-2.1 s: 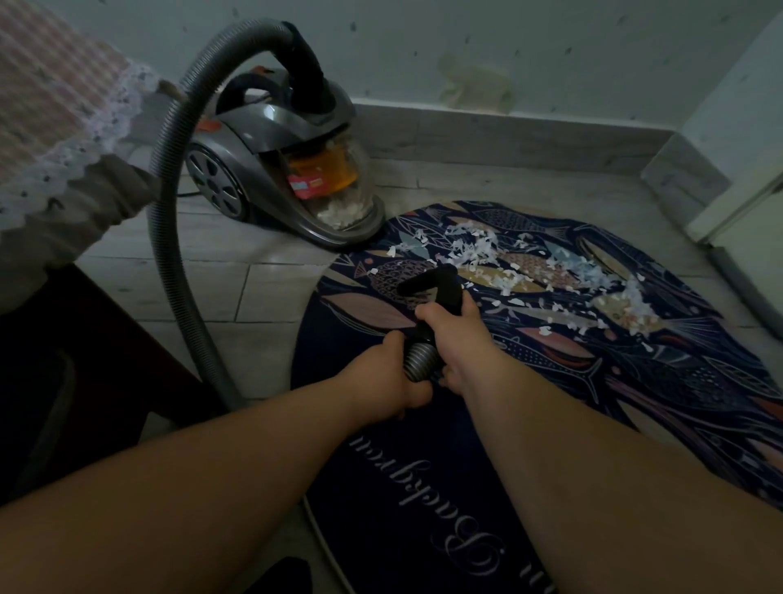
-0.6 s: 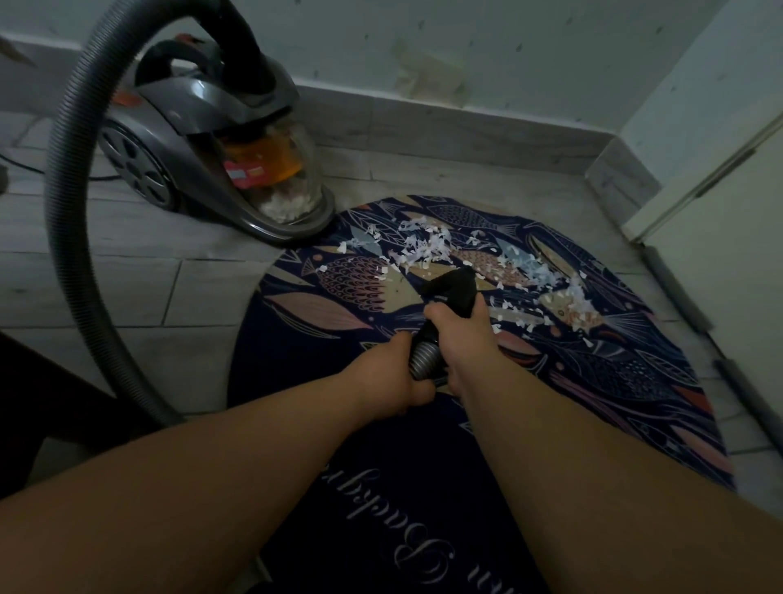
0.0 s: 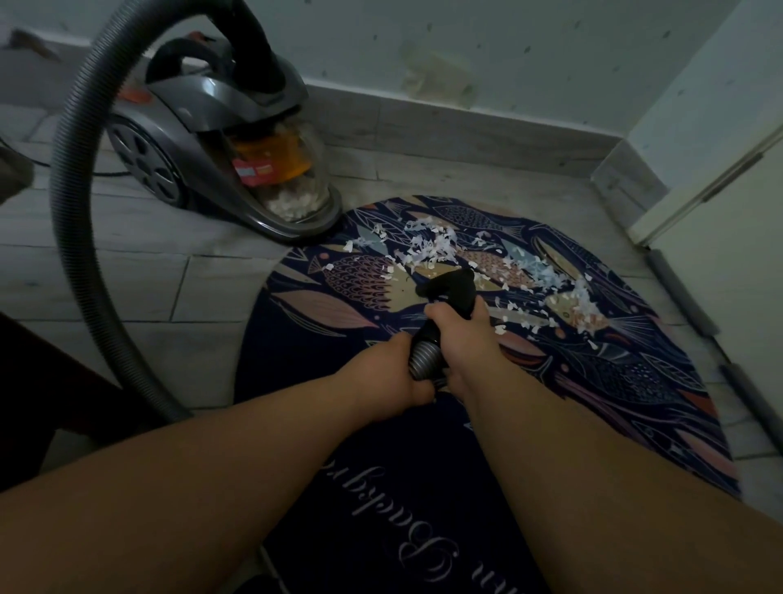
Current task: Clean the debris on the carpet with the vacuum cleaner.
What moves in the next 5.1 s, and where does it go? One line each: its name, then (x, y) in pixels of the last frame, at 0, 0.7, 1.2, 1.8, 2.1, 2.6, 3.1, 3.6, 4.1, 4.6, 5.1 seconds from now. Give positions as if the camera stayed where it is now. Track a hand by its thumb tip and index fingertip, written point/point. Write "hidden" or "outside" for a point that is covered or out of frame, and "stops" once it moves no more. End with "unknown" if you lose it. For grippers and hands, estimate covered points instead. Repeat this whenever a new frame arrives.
black vacuum nozzle on gray ribbed hose: (445, 306) (421, 290) (414, 280) (410, 277) (411, 264) (409, 247) (388, 240) (390, 252) (361, 258) (409, 281) (507, 336)
left hand: (433, 387)/(417, 353) (404, 366)/(392, 335) (406, 356)/(392, 327) (399, 350)/(390, 327) (402, 337)/(388, 313) (405, 311)/(391, 289) (397, 305)/(376, 287) (396, 323)/(376, 303) (375, 333)/(357, 315) (406, 361)/(393, 337) (496, 423)/(476, 389)
right hand: (424, 310)/(459, 297) (398, 288)/(442, 280) (394, 286)/(422, 269) (385, 277)/(422, 265) (385, 268)/(421, 254) (388, 253)/(418, 237) (370, 245)/(386, 228) (368, 259)/(395, 240) (348, 266)/(355, 251) (388, 287)/(413, 266) (481, 335)/(515, 322)

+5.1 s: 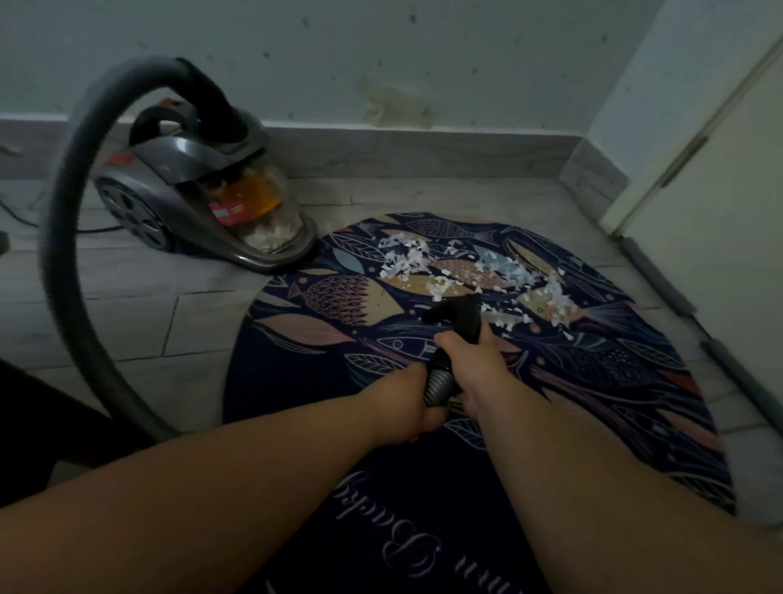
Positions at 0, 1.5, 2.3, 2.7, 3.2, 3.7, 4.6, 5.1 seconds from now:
black vacuum nozzle on gray ribbed hose: (455, 333) (537, 357) (585, 375) (576, 369) (557, 353) (529, 327) (456, 320) (480, 317)
left hand: (445, 414)/(429, 386) (522, 433)/(502, 396) (573, 453)/(547, 406) (562, 443)/(540, 397) (538, 423)/(522, 388) (522, 393)/(503, 364) (445, 389)/(428, 361) (466, 383)/(452, 356)
right hand: (432, 335)/(469, 320) (512, 350)/(543, 343) (567, 374)/(605, 369) (556, 365)/(602, 361) (537, 352)/(577, 347) (508, 328)/(541, 318) (435, 323)/(465, 312) (457, 317)/(493, 310)

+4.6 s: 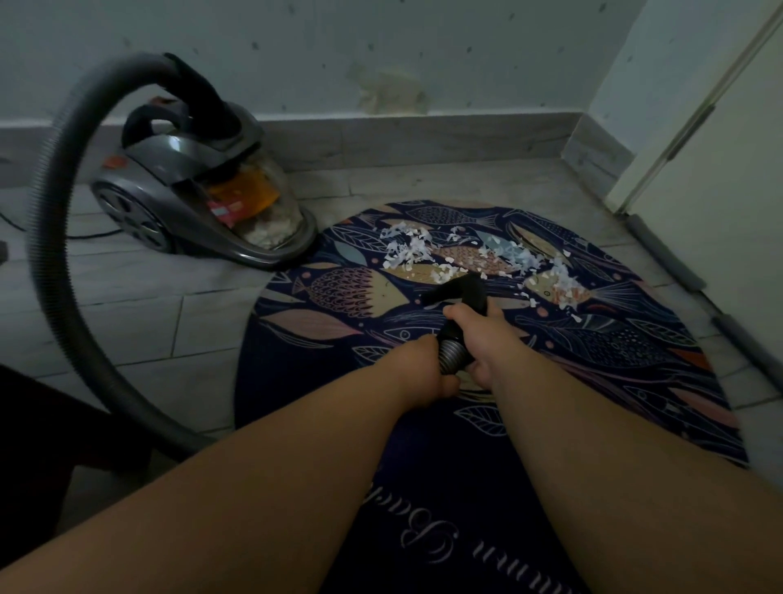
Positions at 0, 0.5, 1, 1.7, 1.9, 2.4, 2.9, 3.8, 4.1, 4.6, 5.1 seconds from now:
black vacuum nozzle on gray ribbed hose: (464, 307) (487, 303) (488, 295) (421, 281) (417, 280) (457, 290) (476, 291) (432, 281) (418, 278) (398, 270) (405, 268)
left hand: (456, 378)/(437, 351) (476, 371)/(460, 344) (477, 358)/(463, 332) (411, 346)/(396, 325) (407, 347)/(392, 326) (447, 355)/(432, 330) (464, 355)/(449, 332) (424, 342)/(408, 322) (409, 340)/(395, 319) (390, 331)/(373, 313) (400, 329)/(385, 309)
right hand: (442, 312)/(472, 299) (464, 305)/(500, 296) (466, 299)/(509, 288) (401, 288)/(431, 271) (396, 287)/(429, 272) (438, 296)/(475, 284) (454, 296)/(491, 284) (415, 288)/(432, 272) (399, 284)/(425, 268) (381, 278)/(410, 261) (388, 277)/(408, 263)

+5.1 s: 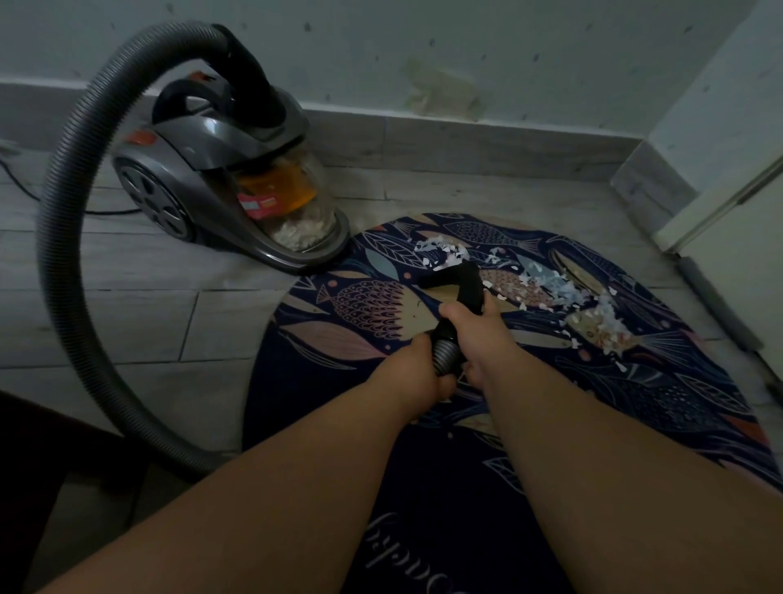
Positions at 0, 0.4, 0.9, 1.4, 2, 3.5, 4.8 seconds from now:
black vacuum nozzle on gray ribbed hose: (460, 303) (520, 322) (551, 333) (515, 320) (541, 323) (473, 289) (497, 280)
left hand: (451, 377)/(431, 347) (511, 396)/(492, 362) (530, 402)/(516, 362) (501, 392)/(483, 361) (525, 396)/(510, 361) (465, 354)/(451, 331) (483, 349)/(466, 288)
right hand: (438, 310)/(459, 294) (497, 325)/(537, 311) (534, 335)/(574, 330) (496, 324)/(540, 315) (527, 329)/(574, 321) (456, 291)/(493, 278) (483, 284)/(520, 270)

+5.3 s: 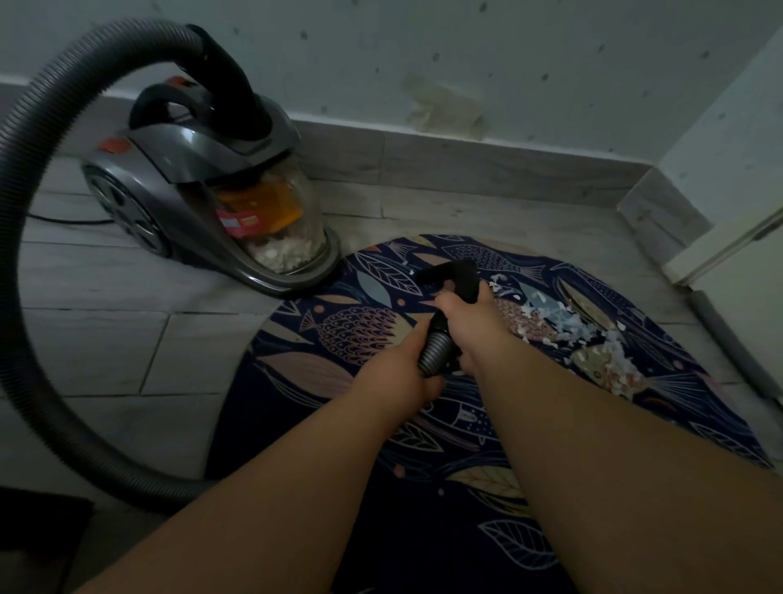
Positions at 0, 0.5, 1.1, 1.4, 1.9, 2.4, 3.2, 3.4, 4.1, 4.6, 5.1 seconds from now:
black vacuum nozzle on gray ribbed hose: (453, 301) (445, 292) (438, 282) (465, 287) (485, 302) (485, 309) (591, 421) (650, 460) outside outside outside
left hand: (444, 377)/(427, 305) (434, 364)/(416, 300) (435, 352)/(414, 289) (460, 359)/(436, 300) (472, 376)/(453, 315) (473, 384)/(457, 318) (575, 531)/(561, 428) (640, 579)/(617, 463) outside/(770, 577) outside outside
right hand: (436, 300)/(469, 283) (433, 293)/(477, 276) (423, 284)/(449, 268) (448, 288)/(487, 272) (475, 303)/(520, 288) (471, 308)/(505, 294) (572, 417)/(619, 406) (622, 448)/(666, 437) (763, 558)/outside outside outside

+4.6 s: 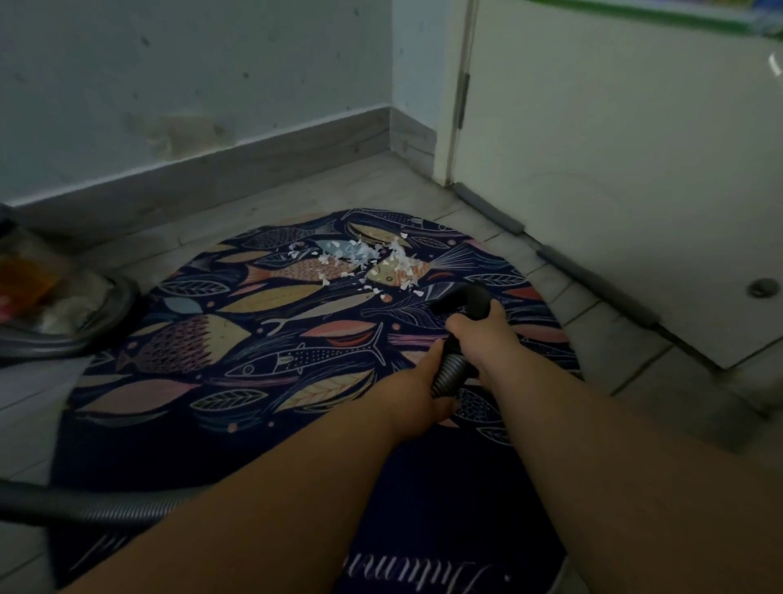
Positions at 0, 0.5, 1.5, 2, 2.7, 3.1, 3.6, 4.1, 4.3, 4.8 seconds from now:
black vacuum nozzle on gray ribbed hose: (464, 321) (460, 310) (445, 302) (433, 302) (418, 305) (409, 304) (389, 297) (364, 295) (350, 293) (340, 291)
left hand: (459, 397)/(438, 329) (458, 388)/(436, 324) (437, 374)/(421, 311) (427, 377)/(414, 313) (411, 380)/(394, 316) (397, 378)/(379, 314) (381, 369)/(362, 311) (356, 367)/(337, 310) (342, 365)/(323, 308) (333, 362)/(313, 305)
right hand: (449, 321)/(485, 301) (449, 309)/(490, 290) (429, 299)/(471, 285) (417, 304)/(457, 288) (393, 302)/(440, 285) (388, 305)/(430, 286) (370, 298)/(415, 280) (347, 301)/(383, 279) (329, 296)/(369, 274) (325, 296)/(361, 277)

